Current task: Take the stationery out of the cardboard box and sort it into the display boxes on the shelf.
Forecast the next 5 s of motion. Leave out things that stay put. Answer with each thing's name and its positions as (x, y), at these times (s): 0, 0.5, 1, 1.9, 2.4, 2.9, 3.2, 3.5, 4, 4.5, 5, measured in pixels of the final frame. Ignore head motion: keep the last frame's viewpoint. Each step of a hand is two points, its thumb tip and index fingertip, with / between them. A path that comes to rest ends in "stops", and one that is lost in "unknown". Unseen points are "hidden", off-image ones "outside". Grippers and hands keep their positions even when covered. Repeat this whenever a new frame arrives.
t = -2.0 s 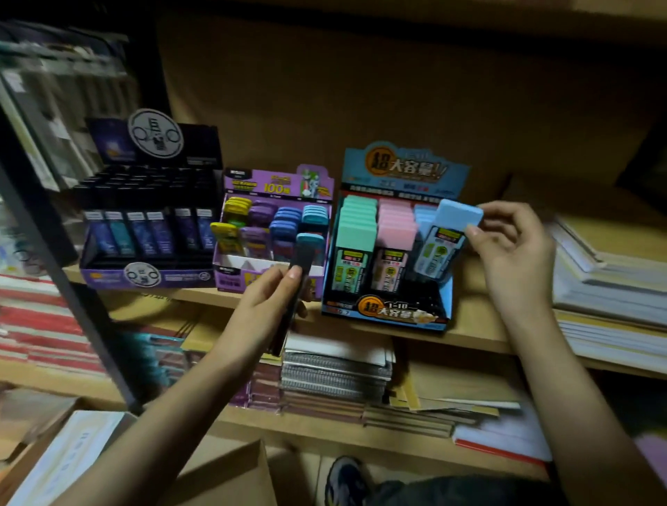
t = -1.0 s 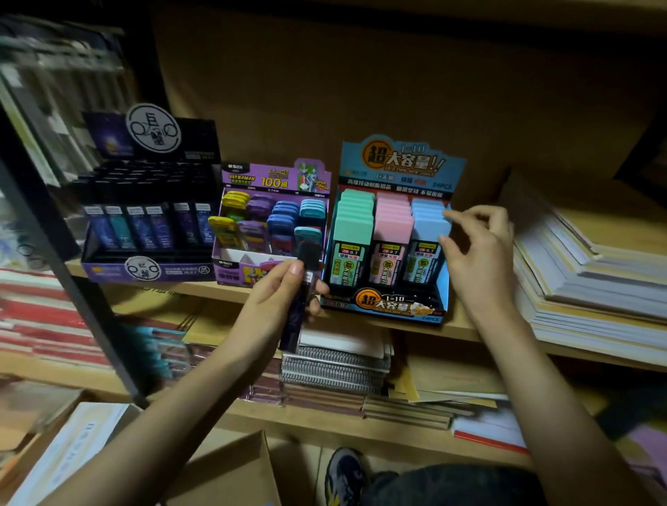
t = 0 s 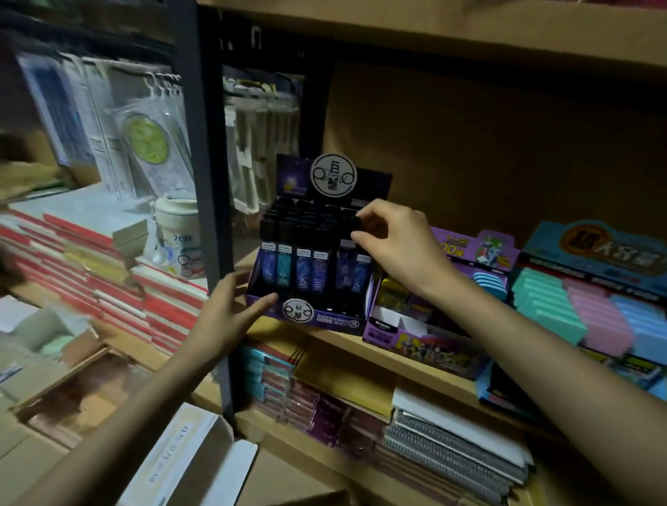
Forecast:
purple lead tube with black cap: (347, 259) (345, 271) (341, 277) stops
blue-pink lead tube with black cap: hidden hidden hidden outside outside outside outside outside outside outside (305, 464)
green lead tube with black cap: hidden hidden hidden outside outside outside outside outside outside (285, 505) (269, 436)
green lead tube with dark back: hidden hidden hidden outside outside outside outside outside outside outside (248, 479)
left hand: (274, 297)/(258, 268) (309, 319)/(297, 291) (266, 357)/(275, 325) outside outside outside outside outside outside outside (293, 502)/(287, 442)
right hand: (351, 230)/(351, 222) (348, 251)/(348, 232) (339, 285)/(332, 267) outside outside outside outside outside outside outside/(294, 504) (315, 421)/(316, 402)

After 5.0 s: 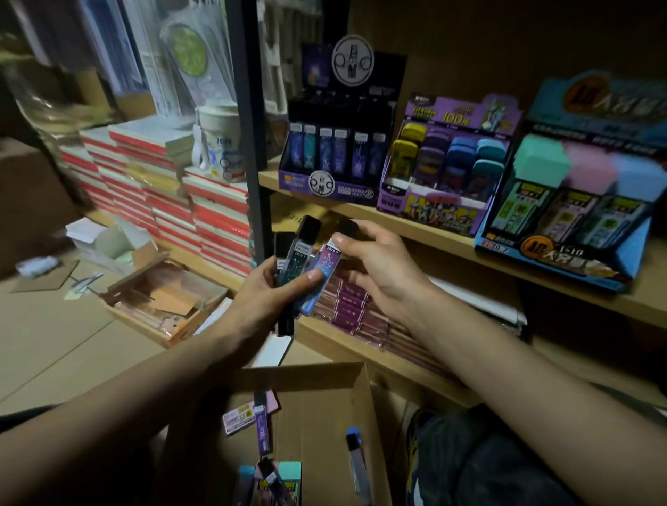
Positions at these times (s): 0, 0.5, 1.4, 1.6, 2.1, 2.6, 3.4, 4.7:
blue-pink lead tube with black cap: (325, 268) (321, 186) (372, 153) (374, 151) hidden hidden hidden hidden
dark blue lead tube with black cap: hidden (273, 205) (275, 197) (277, 198) (276, 197) (306, 145) (297, 147) (291, 147)
green lead tube with black cap: (298, 256) (248, 190) (255, 186) (255, 185) (254, 183) (232, 182) (213, 179) (307, 141)
green lead tube with dark back: (283, 280) (233, 201) (242, 196) (242, 194) (241, 192) (221, 193) (201, 189) (232, 208)
left hand: (316, 277)/(312, 264) (265, 197)/(270, 198) (266, 189)/(275, 197) (268, 190)/(276, 196) (264, 187)/(274, 196) (242, 181)/(250, 190) (218, 177)/(230, 194) (221, 172)/(245, 188)
right hand: (333, 237)/(334, 224) (331, 152)/(336, 143) (369, 130)/(376, 108) (372, 126)/(378, 108) (318, 135)/(316, 127) (316, 105)/(318, 92) (296, 120)/(301, 113) (319, 116)/(318, 112)

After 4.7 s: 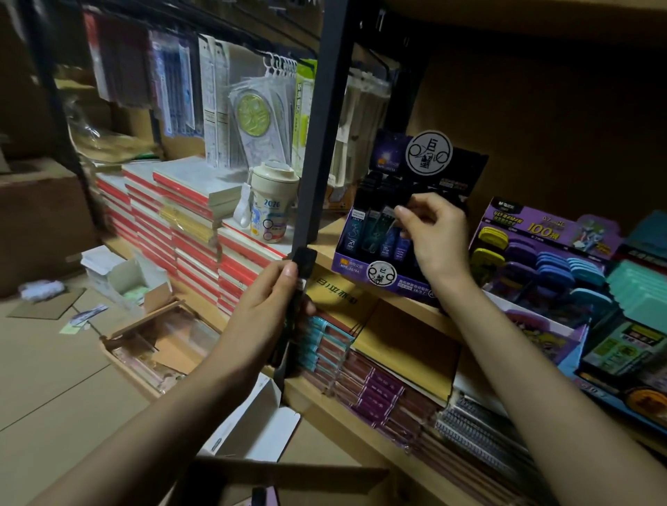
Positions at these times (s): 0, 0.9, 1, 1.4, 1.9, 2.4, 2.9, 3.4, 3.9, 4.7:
green lead tube with dark back: (294, 303) (303, 267) (312, 263) (421, 204) (401, 236) (395, 251) hidden hidden hidden hidden
left hand: (291, 263)/(310, 279) (316, 268)/(314, 235) (330, 269)/(325, 236) (322, 278)/(324, 255) (309, 339)/(313, 327) (274, 400)/(275, 384) outside outside outside outside
right hand: (397, 206)/(397, 202) (325, 241)/(318, 241) (325, 257)/(320, 245) (445, 182)/(446, 171) (412, 213)/(410, 205) (368, 347)/(369, 332) outside outside outside outside

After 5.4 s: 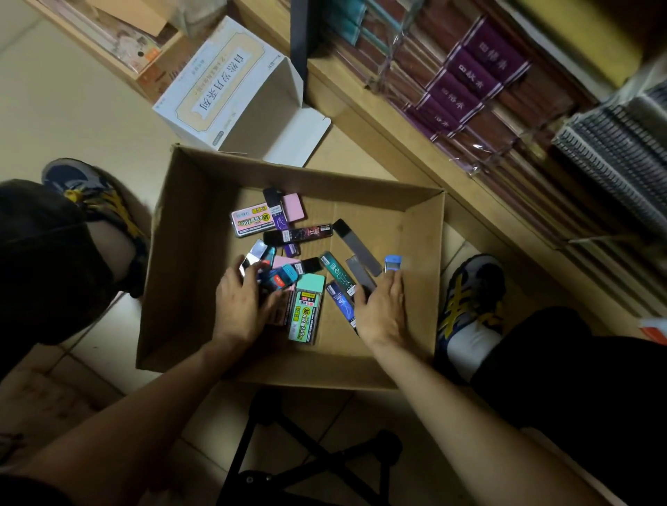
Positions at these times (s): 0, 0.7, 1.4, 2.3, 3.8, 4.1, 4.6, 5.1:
blue cartoon lead case with red label: (392, 271) (360, 257) (352, 272) (348, 274) hidden hidden hidden hidden
pink-purple lead tube with gray back: (362, 274) (341, 272) (362, 288) (353, 276) hidden hidden hidden hidden
blue-violet lead tube with black cap: (292, 271) (287, 267) (279, 260) (318, 270) hidden hidden hidden hidden
blue-pink lead tube with black cap: (253, 258) (261, 259) (250, 287) (293, 261) hidden hidden hidden hidden
teal cartoon lead case: (277, 279) (287, 291) (272, 309) (272, 309) hidden hidden hidden hidden
left hand: (278, 289)/(256, 259) (289, 286)/(251, 260) (255, 277)/(249, 271) (303, 252)/(302, 247) unknown
right hand: (358, 283)/(388, 265) (326, 283)/(372, 247) (347, 279)/(351, 273) (338, 262)/(346, 252) unknown

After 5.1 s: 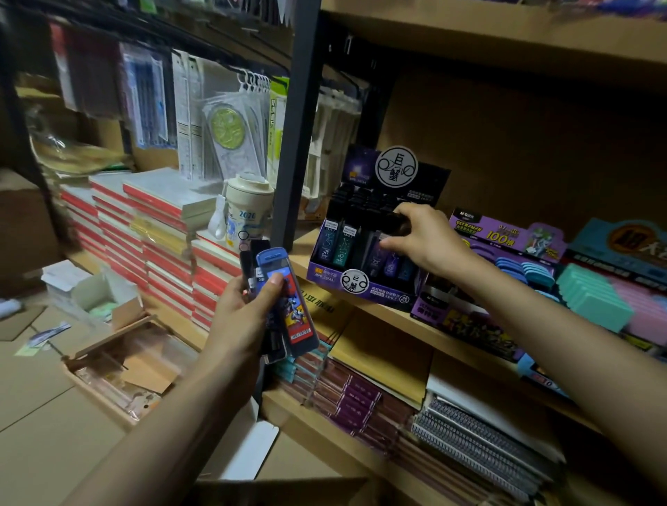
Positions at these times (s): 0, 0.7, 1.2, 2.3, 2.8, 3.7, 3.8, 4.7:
blue cartoon lead case with red label: (289, 302) (292, 303) (290, 301) (291, 301) (293, 302) (295, 301) (296, 302) (341, 320)
blue-violet lead tube with black cap: (268, 297) (270, 299) (269, 296) (270, 298) (271, 299) (274, 299) (276, 300) (318, 314)
blue-pink lead tube with black cap: (251, 284) (255, 283) (254, 282) (255, 284) (255, 286) (257, 286) (259, 286) (309, 305)
left hand: (278, 270)/(274, 263) (283, 272)/(280, 266) (282, 271)/(281, 265) (280, 269)/(277, 263) (281, 270)/(280, 265) (283, 271)/(280, 268) (285, 271)/(282, 267) (340, 290)/(340, 285)
right hand: (379, 241)/(381, 220) (364, 221)/(370, 198) (365, 220)/(369, 200) (361, 212)/(371, 205) (363, 211)/(372, 207) (379, 206)/(385, 194) (387, 212)/(388, 204) (348, 290)/(349, 283)

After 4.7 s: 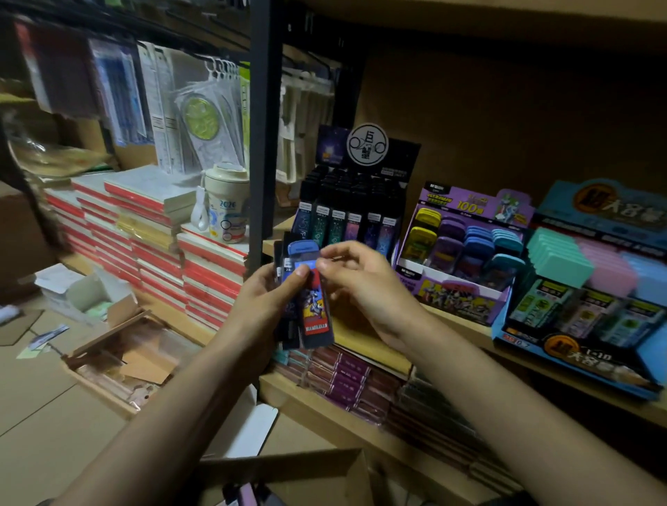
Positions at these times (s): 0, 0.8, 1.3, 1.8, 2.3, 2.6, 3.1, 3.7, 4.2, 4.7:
blue cartoon lead case with red label: (311, 294) (513, 242) (496, 259) hidden hidden hidden hidden hidden hidden hidden
blue-violet lead tube with black cap: (289, 290) (349, 305) (343, 309) (348, 306) (372, 268) (371, 222) (369, 228) (368, 231) stops
blue-pink lead tube with black cap: (279, 282) hidden hidden hidden (333, 301) (294, 288) (301, 278) (317, 282) (393, 212) (391, 227)
left hand: (307, 265)/(310, 262) (360, 287)/(373, 289) (352, 285)/(365, 291) (360, 286)/(367, 285) (337, 265)/(354, 283) (299, 241)/(318, 257) (302, 247)/(315, 261) (315, 256)/(337, 256) (324, 263)/(323, 228) (323, 274)/(322, 242)
right hand: (315, 265)/(316, 259) (527, 230)/(546, 189) (489, 238)/(491, 225) (462, 247)/(449, 243) (389, 238)/(390, 240) (383, 193)/(389, 181) (372, 201)/(374, 182) (327, 234)/(330, 239) (416, 175)/(412, 161) (405, 192)/(399, 179)

